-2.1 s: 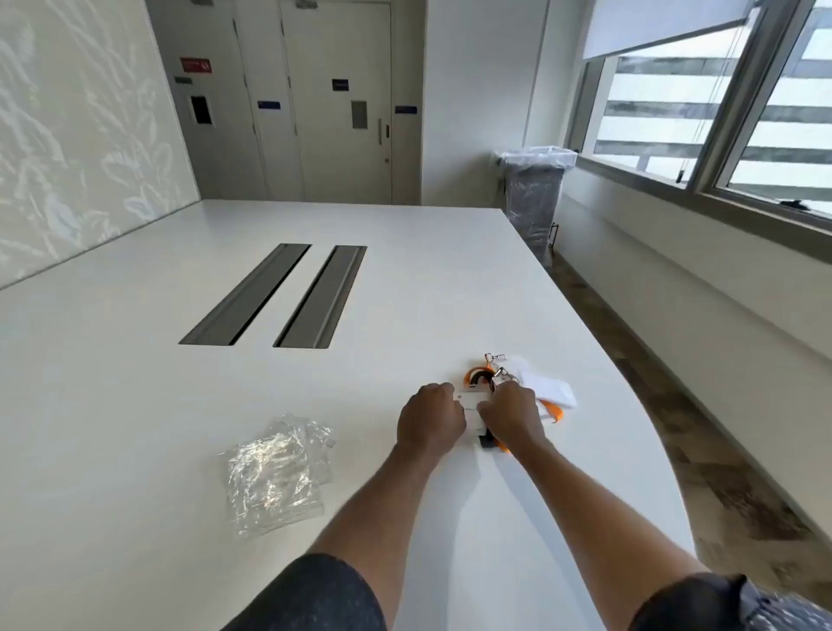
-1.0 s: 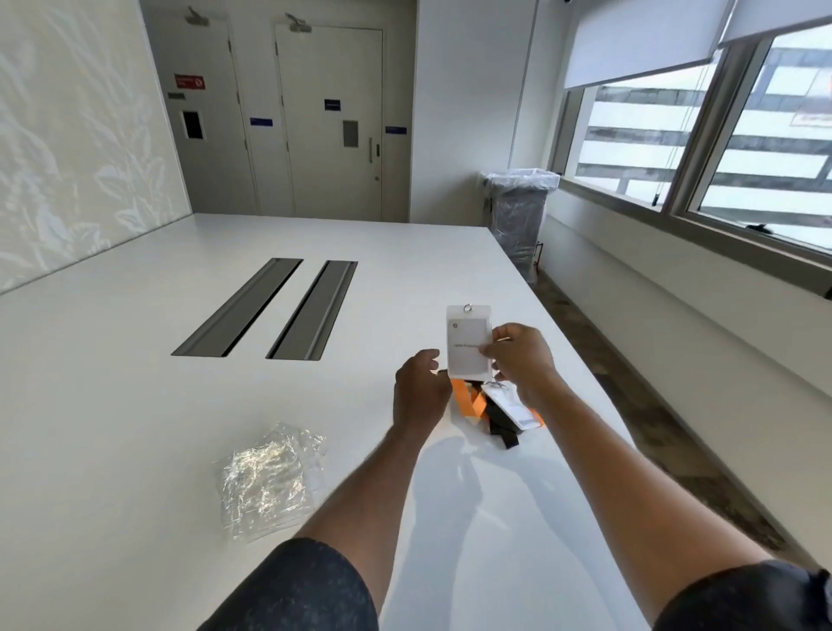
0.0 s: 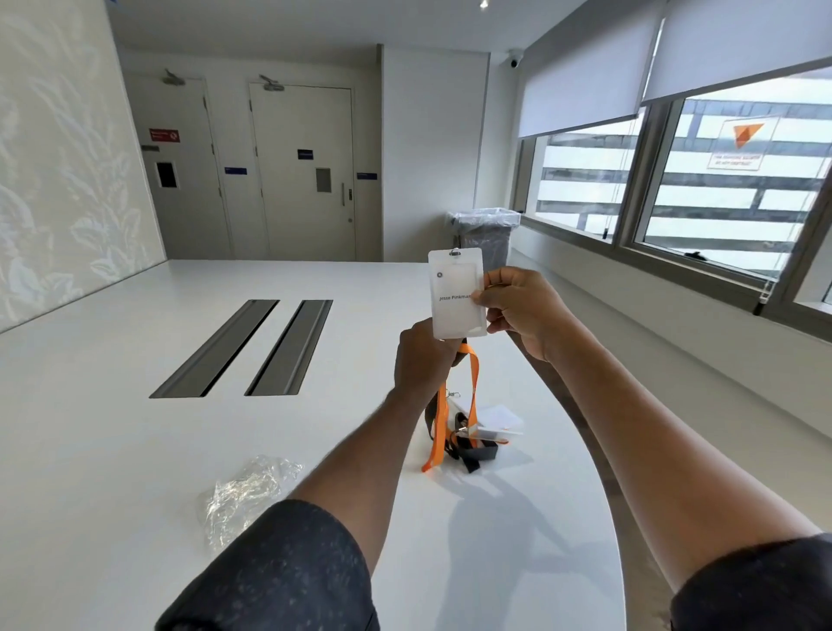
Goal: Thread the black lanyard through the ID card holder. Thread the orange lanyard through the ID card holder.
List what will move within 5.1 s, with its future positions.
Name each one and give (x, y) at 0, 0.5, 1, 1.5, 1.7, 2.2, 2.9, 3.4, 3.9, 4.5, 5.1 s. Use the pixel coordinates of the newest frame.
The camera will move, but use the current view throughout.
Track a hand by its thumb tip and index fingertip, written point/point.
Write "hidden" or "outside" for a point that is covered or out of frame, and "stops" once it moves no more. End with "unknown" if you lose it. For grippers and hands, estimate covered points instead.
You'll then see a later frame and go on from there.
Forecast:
ID card holder with black lanyard: (458, 295) (456, 314) (458, 320) (479, 306) (474, 295) (473, 284) (479, 267) (474, 288) (536, 357) (563, 450) (563, 462)
ID card holder with orange lanyard: (476, 437) (491, 445) (489, 442) (482, 445) (486, 444) stops
left hand: (459, 330)/(457, 350) (446, 307)/(453, 310) (441, 300)/(448, 296) (439, 292)/(439, 293) (447, 299)/(456, 298) (466, 336)/(460, 333) (451, 413)/(442, 402) (459, 338)/(462, 340) (523, 352)/(524, 354) (532, 452)/(540, 443) (529, 447)/(523, 449)
right hand: (475, 300)/(473, 292) (468, 325)/(457, 315) (468, 332)/(461, 331) (484, 313)/(477, 311) (477, 300)/(470, 298) (474, 288)/(468, 281) (482, 272)/(478, 265) (477, 291)/(472, 287) (535, 364)/(530, 360) (562, 454)/(558, 455) (556, 456)/(577, 460)

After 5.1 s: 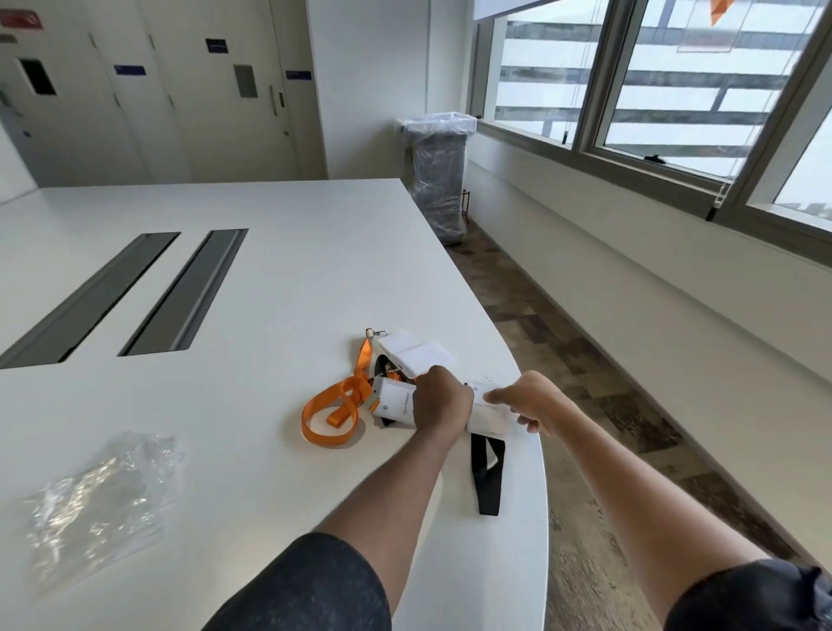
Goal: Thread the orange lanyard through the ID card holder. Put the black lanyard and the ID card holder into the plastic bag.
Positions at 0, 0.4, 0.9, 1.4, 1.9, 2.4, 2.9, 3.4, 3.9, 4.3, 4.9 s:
ID card holder with orange lanyard: (395, 401) (400, 408) (362, 409) (369, 331) (309, 288) (284, 371) (280, 420) (299, 422) stops
V. Kohli ID card holder with black lanyard: (424, 359) (424, 359) (424, 359) (424, 359) (424, 359) (424, 359) (424, 359) (424, 359) (424, 359) (411, 367) (405, 331)
left hand: (456, 393)/(450, 394) (364, 377)/(362, 369) (348, 390)/(345, 390) (346, 393)/(358, 376) (336, 329)/(332, 348) (275, 345)/(291, 343) (241, 392)/(261, 391) (256, 378)/(232, 378) (377, 363)/(374, 362) (374, 361)/(378, 361) (372, 317)/(377, 303)
right hand: (488, 399)/(510, 402) (396, 381)/(397, 371) (371, 388)/(363, 395) (381, 284)/(369, 278) (320, 199)/(308, 189) (283, 308)/(271, 303) (269, 381)/(265, 376) (286, 380)/(278, 380) (419, 351)/(414, 344) (415, 381)/(399, 356) (417, 305)/(404, 306)

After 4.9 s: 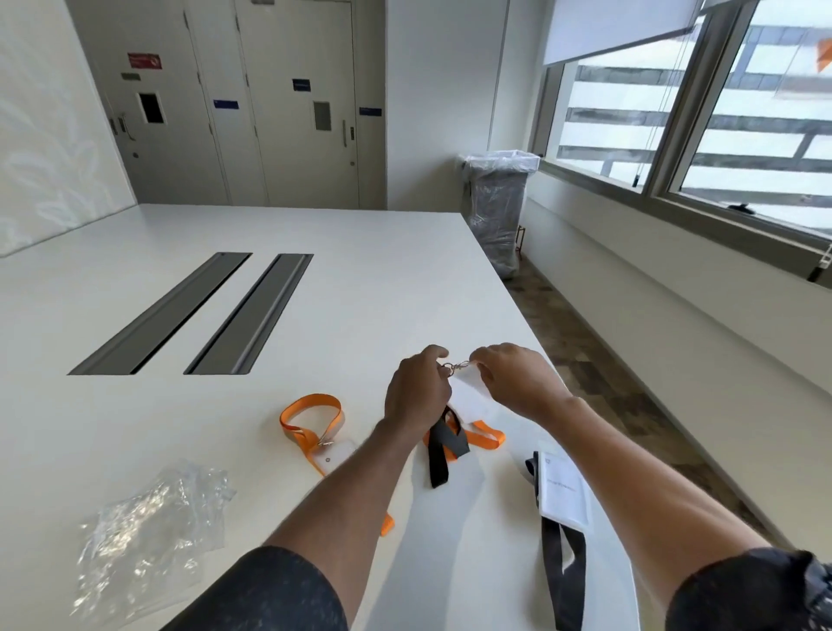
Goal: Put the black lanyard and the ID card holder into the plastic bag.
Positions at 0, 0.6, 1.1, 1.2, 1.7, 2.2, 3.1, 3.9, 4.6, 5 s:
V. Kohli ID card holder with black lanyard: (471, 385) (425, 400) (91, 432) (23, 438) outside outside (2, 433) (34, 388) outside outside
left hand: (438, 368)/(444, 352) (357, 335)/(383, 325) (158, 317)/(188, 357) (145, 319)/(155, 334) (29, 282)/(76, 270) (27, 230)/(38, 222) (128, 335)/(140, 328) (116, 316)/(118, 310) (59, 290)/(73, 280) (57, 301)/(71, 286)
right hand: (488, 360)/(472, 358) (441, 320)/(411, 335) (262, 306)/(244, 323) (219, 298)/(203, 316) (129, 348)/(72, 319) (89, 393)/(111, 408) (167, 276)/(122, 283) (216, 358)/(165, 356) (134, 423)/(134, 433) (111, 378)/(95, 417)

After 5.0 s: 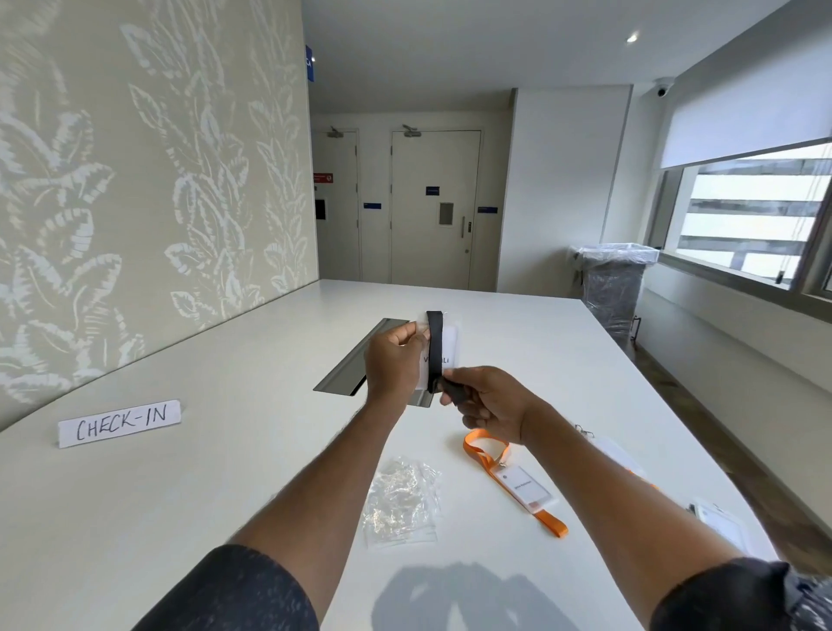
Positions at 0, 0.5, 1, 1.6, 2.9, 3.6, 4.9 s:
V. Kohli ID card holder with black lanyard: (435, 355) (438, 376) (442, 388) (461, 386) (474, 456) (476, 460) (480, 446)
clear plastic bag: (402, 501) (402, 501) (402, 501) (402, 501) (413, 499) (407, 494) (478, 445)
left hand: (422, 332)/(422, 325) (429, 348)/(441, 351) (429, 363)/(438, 361) (409, 390)/(411, 403) (415, 471)/(411, 470) (425, 541)/(417, 538) (468, 443)/(479, 441)
right hand: (445, 374)/(440, 392) (439, 364)/(434, 370) (439, 364)/(447, 342) (475, 360)/(477, 369) (491, 437)/(495, 443) (493, 439)/(500, 449) (482, 435)/(491, 448)

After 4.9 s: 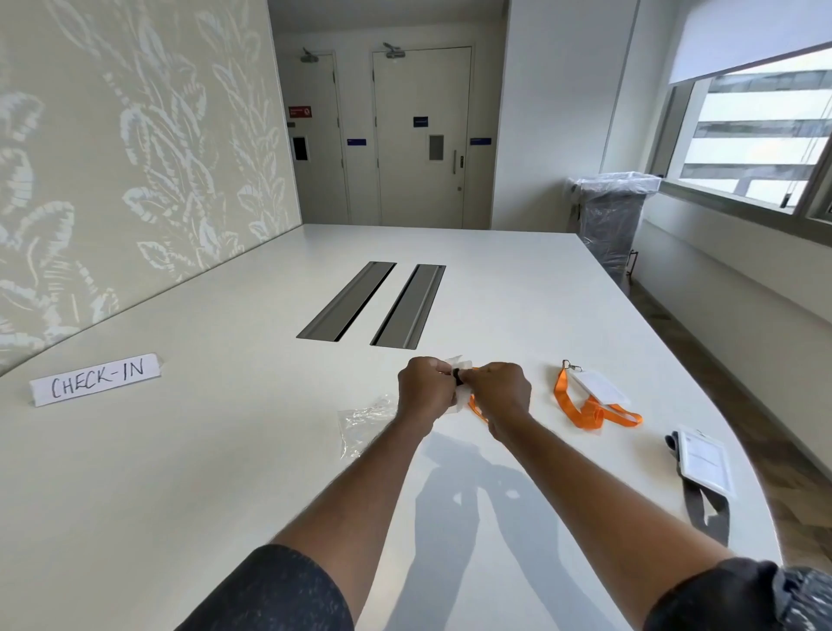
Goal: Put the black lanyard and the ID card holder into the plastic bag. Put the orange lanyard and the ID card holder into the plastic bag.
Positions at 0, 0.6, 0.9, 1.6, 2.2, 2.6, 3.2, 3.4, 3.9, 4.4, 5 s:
ID card holder with orange lanyard: (476, 407) (476, 407) (476, 407) (476, 407) (476, 407) (476, 407) (476, 407) (476, 407) (508, 421) (508, 422) (489, 376)
V. Kohli ID card holder with black lanyard: (459, 385) (425, 422) (410, 417) (332, 450) (284, 495) (282, 498) (302, 477) stops
clear plastic bag: (455, 384) (427, 423) (408, 419) (349, 449) (293, 496) (293, 499) (296, 482) stops
left hand: (448, 383)/(460, 380) (434, 371)/(434, 375) (408, 365)/(409, 367) (334, 398)/(325, 390) (277, 451)/(275, 451) (286, 442)/(282, 438) (389, 379)/(388, 384) (429, 379)/(435, 384) (490, 403)/(475, 408) (486, 411)/(479, 411) (480, 359)/(479, 350)
right hand: (463, 374)/(472, 386) (452, 395)/(446, 402) (436, 381)/(426, 384) (366, 410)/(367, 399) (330, 449)/(326, 447) (322, 452)/(326, 446) (429, 382)/(445, 407) (473, 383)/(480, 400) (514, 406)/(521, 416) (511, 414)/(517, 413) (512, 354)/(496, 354)

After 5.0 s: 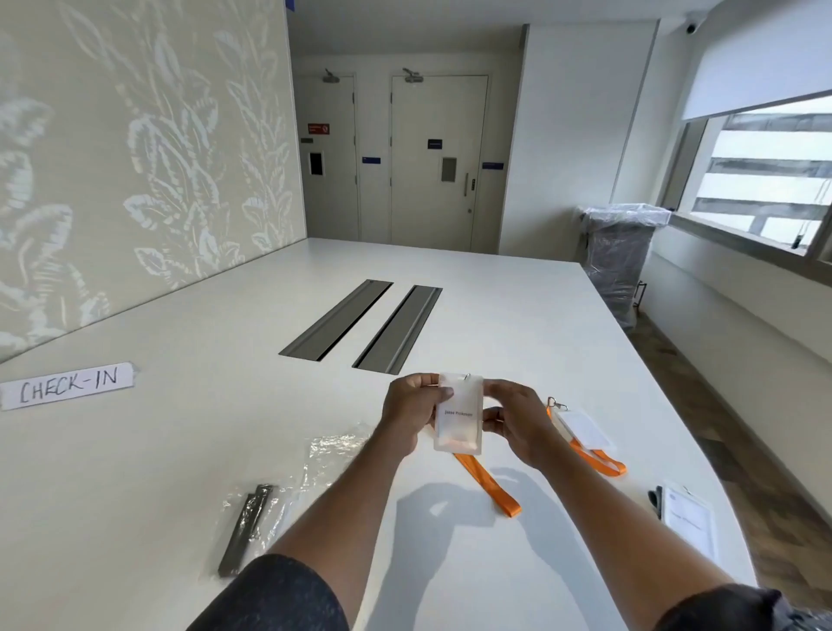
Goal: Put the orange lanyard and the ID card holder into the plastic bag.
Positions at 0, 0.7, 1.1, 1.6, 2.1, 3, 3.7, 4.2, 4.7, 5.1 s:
ID card holder with orange lanyard: (458, 415) (427, 351) (396, 357) (414, 401) (416, 409) (388, 364) (406, 399) (405, 438) (392, 454) (430, 431)
left hand: (450, 396)/(450, 386) (412, 327)/(404, 313) (391, 331)/(382, 318) (410, 368)/(415, 360) (407, 375)/(415, 370) (369, 342)/(366, 334) (396, 371)/(395, 359) (398, 400)/(401, 392) (380, 425)/(387, 421) (386, 451)/(365, 458)
right hand: (486, 391)/(469, 390) (425, 414)/(410, 416) (402, 390)/(386, 395) (434, 345)/(415, 356) (432, 342)/(427, 374) (406, 384)/(388, 404) (408, 381)/(394, 391) (411, 395)/(407, 380) (411, 425)/(413, 426) (452, 426)/(454, 421)

